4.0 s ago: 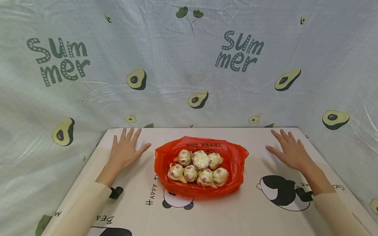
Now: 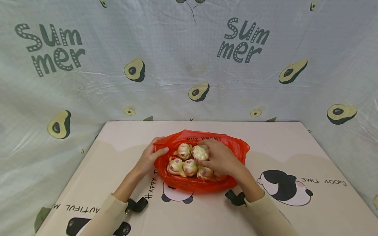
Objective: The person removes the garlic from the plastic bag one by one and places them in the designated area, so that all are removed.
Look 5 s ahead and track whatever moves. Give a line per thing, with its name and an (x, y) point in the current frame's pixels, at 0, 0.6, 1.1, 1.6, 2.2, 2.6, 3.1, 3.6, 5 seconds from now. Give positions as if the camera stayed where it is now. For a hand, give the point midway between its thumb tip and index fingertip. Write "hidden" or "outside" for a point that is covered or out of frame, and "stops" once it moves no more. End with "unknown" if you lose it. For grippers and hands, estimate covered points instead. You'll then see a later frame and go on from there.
garlic bulb: (201, 153) (207, 146) (217, 140) (229, 135) (240, 128) (242, 123) (254, 119) (263, 119) (253, 129)
right hand: (195, 154) (201, 146) (213, 139) (222, 133) (236, 128) (237, 123) (249, 119) (257, 118) (249, 128)

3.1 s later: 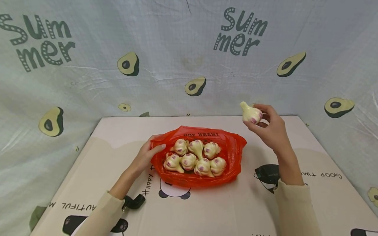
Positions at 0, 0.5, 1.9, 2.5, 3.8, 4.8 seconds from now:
garlic bulb: (252, 115) (260, 114) (251, 124) (250, 126) stops
right hand: (247, 114) (255, 113) (247, 124) (246, 126) (250, 112) (209, 132)

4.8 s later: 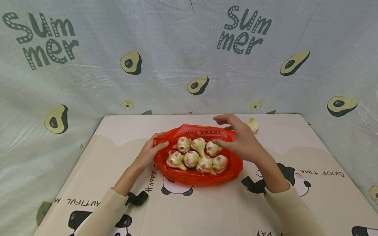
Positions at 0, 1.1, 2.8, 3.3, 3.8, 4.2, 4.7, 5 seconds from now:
garlic bulb: (205, 165) (204, 164) (207, 147) (215, 135) (230, 123) (240, 118) (250, 115) (259, 112)
right hand: (211, 131) (198, 160) (203, 148) (211, 136) (226, 121) (239, 118) (247, 114) (254, 112)

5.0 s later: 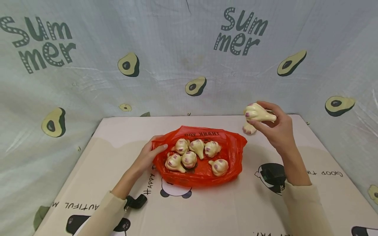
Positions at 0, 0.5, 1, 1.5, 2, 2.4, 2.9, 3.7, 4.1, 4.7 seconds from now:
garlic bulb: (257, 113) (267, 110) (274, 111) (275, 113) (275, 111) (274, 110) (269, 122) (268, 129) stops
right hand: (252, 113) (264, 110) (268, 109) (270, 109) (271, 108) (271, 107) (267, 119) (265, 124) (268, 124) (277, 114)

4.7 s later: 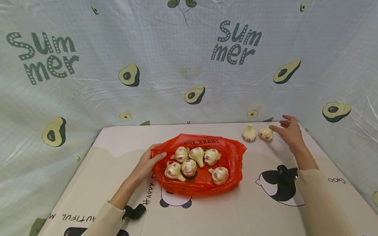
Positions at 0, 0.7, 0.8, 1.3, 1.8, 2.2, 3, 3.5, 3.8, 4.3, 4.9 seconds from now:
garlic bulb: (220, 176) (220, 176) (220, 176) (220, 176) (220, 176) (220, 176) (216, 175) (215, 174) (214, 168) (212, 156) (214, 149)
right hand: (275, 120) (257, 110) (252, 112) (227, 128) (211, 148) (209, 163) (207, 172) (207, 171) (207, 166) (206, 157) (207, 150)

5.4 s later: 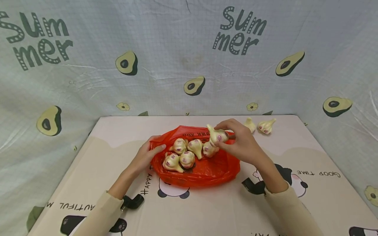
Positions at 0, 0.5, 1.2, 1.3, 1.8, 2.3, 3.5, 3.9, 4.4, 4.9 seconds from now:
garlic bulb: (219, 137) (232, 128) (251, 116) (255, 114) (273, 111) (282, 113) (291, 122) (288, 123) (284, 127) (284, 127)
right hand: (213, 137) (227, 124) (248, 115) (252, 114) (271, 109) (281, 110) (288, 120) (283, 121) (280, 126) (282, 126)

